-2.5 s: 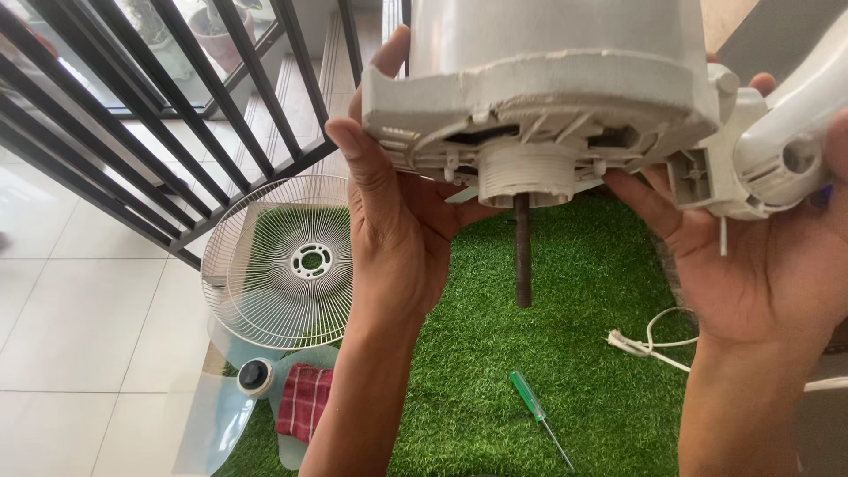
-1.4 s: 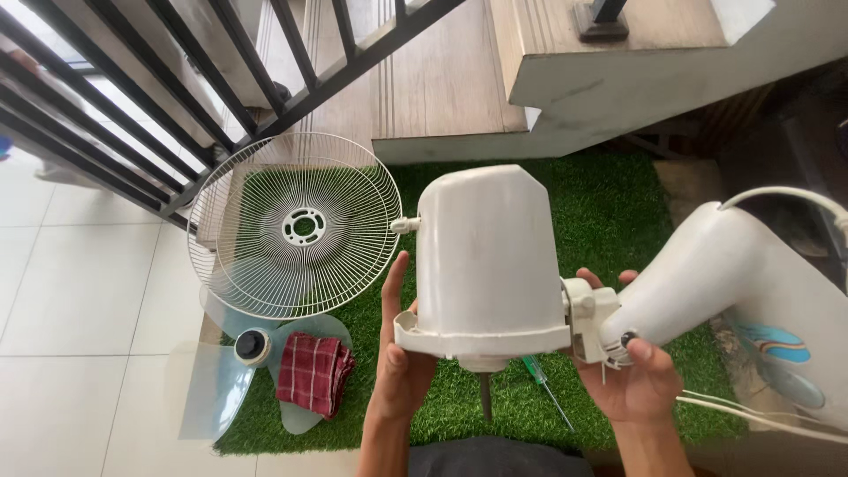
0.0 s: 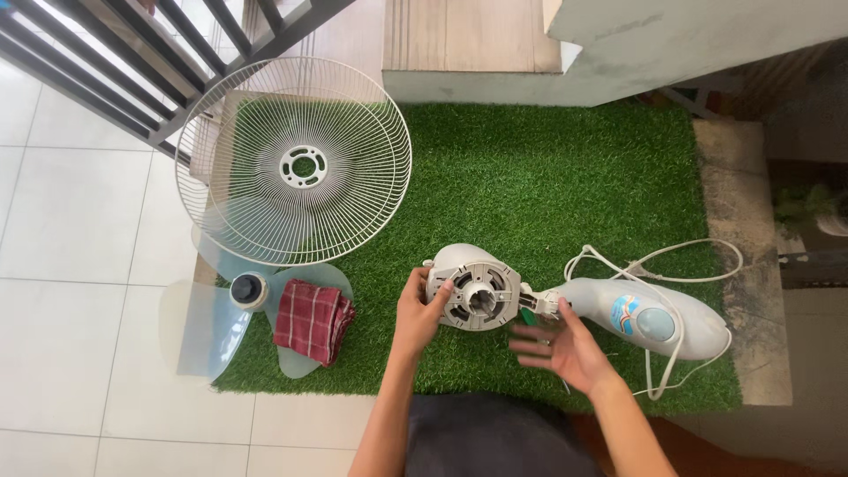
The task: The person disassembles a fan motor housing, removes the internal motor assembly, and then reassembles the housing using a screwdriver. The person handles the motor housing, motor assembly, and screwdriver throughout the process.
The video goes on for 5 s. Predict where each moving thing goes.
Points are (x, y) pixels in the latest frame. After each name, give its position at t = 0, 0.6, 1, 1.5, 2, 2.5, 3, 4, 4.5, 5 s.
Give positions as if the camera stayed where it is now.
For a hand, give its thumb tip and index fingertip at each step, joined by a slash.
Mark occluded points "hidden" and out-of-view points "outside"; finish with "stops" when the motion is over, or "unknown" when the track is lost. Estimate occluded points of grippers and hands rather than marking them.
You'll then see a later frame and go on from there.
white slotted motor cover plate: (476, 295) (478, 312) (475, 311) (475, 311) (475, 308) (477, 313) (473, 309) stops
metal fan motor with shaft: (481, 302) (482, 321) (479, 320) (479, 320) (479, 316) (478, 320) (476, 317) (478, 305) (480, 311) (481, 312)
white fan base with neck and cord: (645, 318) (641, 342) (648, 341) (658, 343) (655, 338) (652, 340) stops
left hand: (451, 280)/(442, 274) (464, 282)/(458, 278) (469, 288)/(461, 275) (464, 288)/(462, 275) (466, 284)/(463, 273) (467, 287)/(466, 276) (463, 285)/(460, 272) (465, 271)/(454, 264) (464, 279)/(450, 274) (467, 274)/(460, 267)
right hand: (564, 301)/(534, 315) (508, 303)/(508, 284) (509, 298)/(508, 285) (513, 295)/(510, 288) (513, 293)/(511, 286) (512, 298)/(510, 290) (510, 293)/(506, 286) (502, 282)/(502, 268) (501, 290)/(497, 275) (493, 289)/(490, 267)

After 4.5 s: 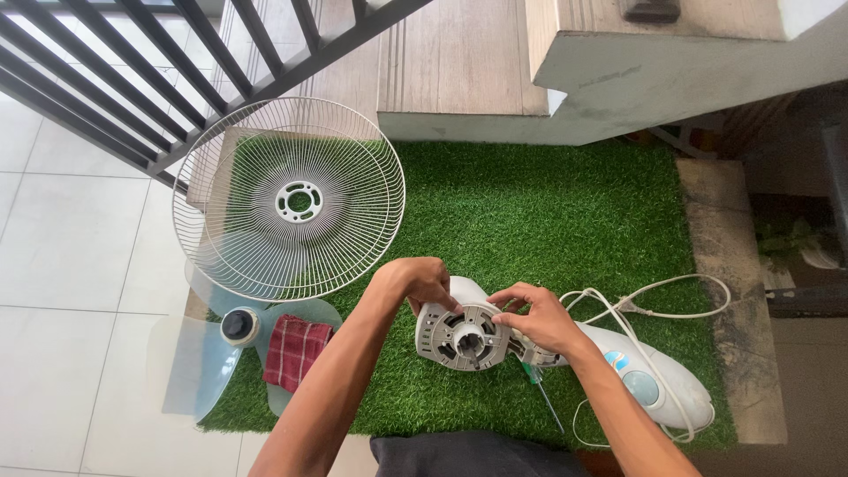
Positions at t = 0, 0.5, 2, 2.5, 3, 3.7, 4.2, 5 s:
white slotted motor cover plate: (462, 337) (465, 337) (470, 357) (470, 348) (467, 339) (467, 333) (468, 333) (468, 326)
metal fan motor with shaft: (470, 344) (471, 345) (480, 363) (479, 352) (476, 343) (474, 337) (476, 336) (472, 330)
left hand: (455, 311)/(441, 305) (458, 307)/(451, 298) (461, 331)/(452, 327) (462, 321)/(455, 305) (455, 312)/(445, 303) (457, 306)/(451, 300) (454, 306)/(449, 295) (465, 300)/(452, 289)
right hand: (491, 323)/(488, 307) (484, 323)/(481, 300) (476, 339)/(476, 318) (478, 325)/(477, 306) (501, 318)/(497, 307) (502, 307)/(497, 300) (503, 309)/(498, 301) (496, 318)/(499, 303)

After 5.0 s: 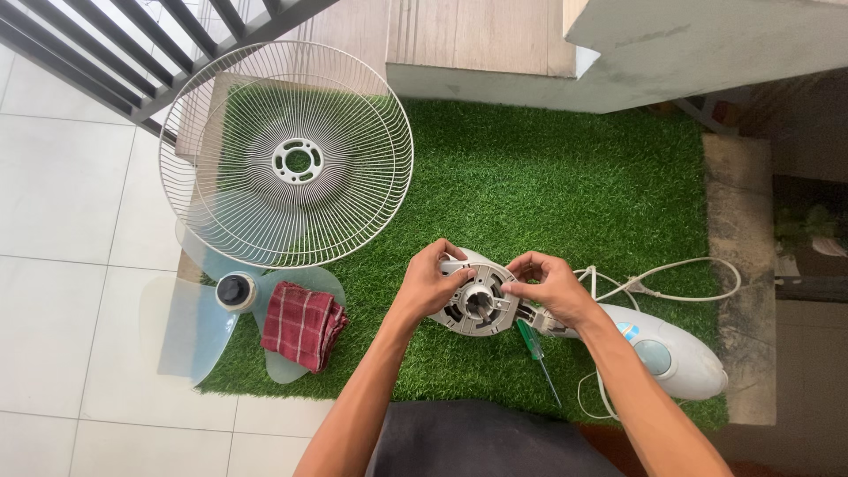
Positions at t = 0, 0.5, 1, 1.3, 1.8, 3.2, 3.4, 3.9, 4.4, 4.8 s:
white plastic motor housing: (472, 257) (472, 255) (472, 254) (473, 253) (476, 250) (476, 285) (476, 285) (473, 285) stops
white slotted motor cover plate: (476, 298) (474, 293) (475, 296) (476, 295) (478, 289) (479, 279) (479, 280) (476, 280) stops
metal fan motor with shaft: (480, 302) (479, 297) (482, 301) (482, 299) (486, 295) (487, 282) stops
white fan base with neck and cord: (655, 352) (654, 352) (657, 351) (655, 351) (657, 352) (655, 353) (654, 352) (656, 327) stops
left hand: (475, 271)/(461, 260) (474, 267)/(459, 256) (481, 271)/(457, 270) (481, 272)/(461, 271) (483, 268)/(459, 262) (461, 307)/(446, 290) (460, 308)/(443, 291) (460, 311)/(443, 294) stops
right hand: (504, 291)/(508, 276) (501, 285)/(509, 272) (503, 287)/(509, 274) (502, 287)/(508, 273) (504, 283)/(511, 268) (513, 321)/(504, 314) (510, 322)/(504, 314) (509, 323)/(512, 310) (507, 322)/(519, 308) (476, 296)/(489, 242)

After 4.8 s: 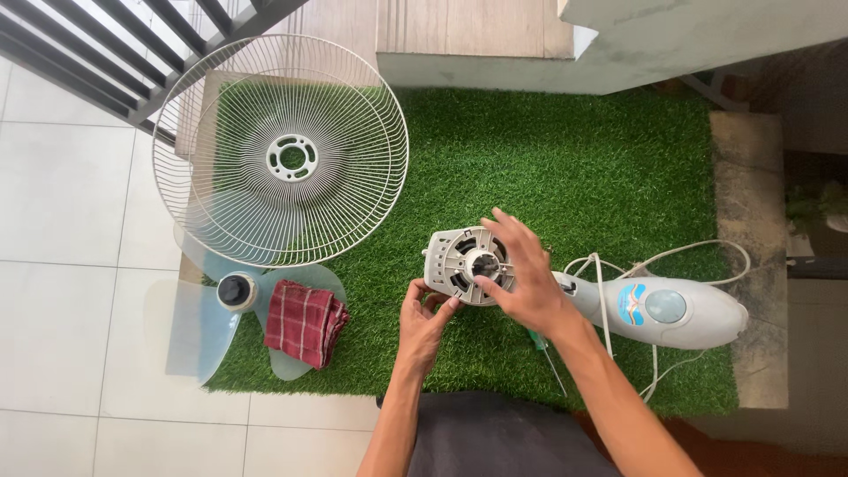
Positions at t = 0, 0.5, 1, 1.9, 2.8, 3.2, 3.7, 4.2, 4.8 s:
white slotted motor cover plate: (470, 266) (469, 264) (469, 264) (473, 268) (474, 270) (474, 277) (376, 291) (386, 332) (391, 338)
metal fan motor with shaft: (482, 265) (481, 262) (481, 263) (482, 268) (480, 270) (470, 271) stops
left hand: (460, 300)/(444, 287) (460, 293)/(442, 285) (459, 290)/(440, 284) (480, 307)/(454, 299) (482, 303)/(455, 298) (477, 311)/(442, 291) (383, 330)/(348, 311) (384, 363)/(355, 357) (440, 272)/(435, 249)
right hand: (475, 283)/(486, 227) (473, 280)/(470, 254) (472, 281)/(468, 254) (525, 323)/(516, 305) (509, 302)/(504, 298) (530, 322)/(522, 307) (520, 326)/(513, 311) (511, 321)/(498, 296) (466, 280)/(461, 267)

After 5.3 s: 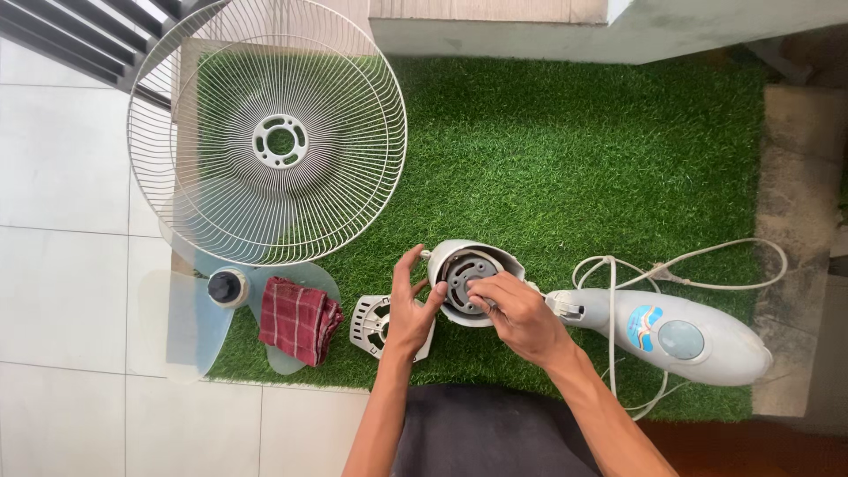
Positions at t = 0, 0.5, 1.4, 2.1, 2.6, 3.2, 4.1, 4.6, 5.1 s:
white plastic motor housing: (473, 276) (477, 279) (483, 282) (480, 275) (478, 271) (432, 265) (409, 274) (426, 279) (444, 276)
metal fan motor with shaft: (472, 282) (475, 289) (488, 300) (488, 297) (491, 301) (498, 311) (556, 252) (543, 239) (548, 234)
white fan base with neck and cord: (674, 337) (684, 347) (670, 371) (670, 381) (662, 380) (663, 395) (679, 413) (680, 397) (685, 400)
left hand: (446, 285)/(419, 245) (444, 285)/(426, 258) (459, 306)/(444, 250) (455, 295)/(435, 244) (466, 307)/(440, 245) (412, 280)/(395, 235) (365, 286)/(362, 244) (380, 279)/(387, 249) (408, 277)/(403, 237)
right hand: (471, 302)/(470, 288) (474, 310)/(473, 296) (491, 330)/(491, 315) (490, 325)/(490, 310) (499, 335)/(497, 319) (524, 352)/(519, 336) (578, 271)/(572, 258) (559, 253)/(557, 239) (525, 269)/(565, 202)

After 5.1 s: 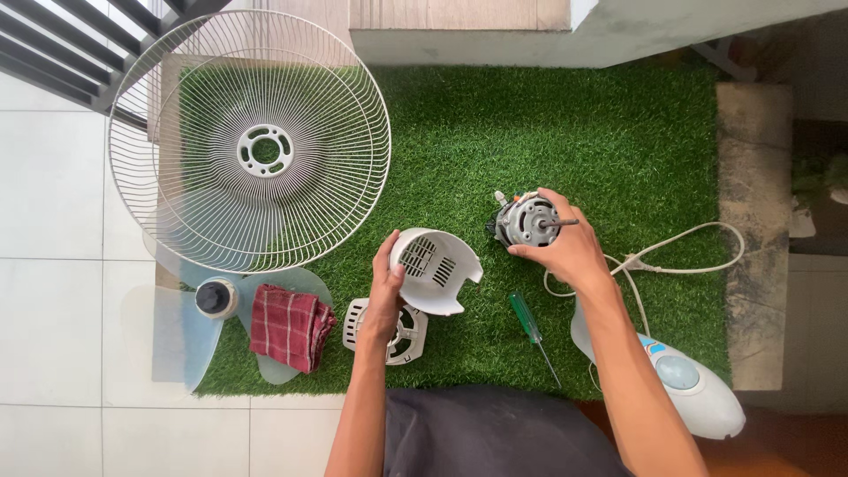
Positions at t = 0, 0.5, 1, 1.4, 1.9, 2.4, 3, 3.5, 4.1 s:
white plastic motor housing: (435, 270) (445, 263) (456, 252) (462, 254) (457, 254) (460, 268) stops
metal fan motor with shaft: (529, 223) (556, 257) (529, 291) (505, 286) (479, 283) (459, 274) (463, 266) (461, 269) (453, 265)
white fan base with neck and cord: (669, 372) (662, 380) (663, 365) (650, 370) (647, 366) (634, 364) (643, 365) (641, 364) (651, 356)
left hand: (401, 269)/(392, 236) (414, 257)/(402, 231) (453, 269)/(421, 222) (478, 284)/(420, 218) (458, 282)/(419, 226) (435, 271)/(415, 235) (413, 234)/(421, 224) (420, 235)/(423, 232) (419, 229)/(429, 229)
right hand: (511, 256)/(542, 191) (545, 296)/(572, 224) (525, 333)/(540, 256) (488, 322)/(516, 252) (467, 312)/(489, 247) (494, 308)/(497, 270) (519, 316)/(525, 284) (516, 314)/(523, 286) (514, 308)/(517, 282)

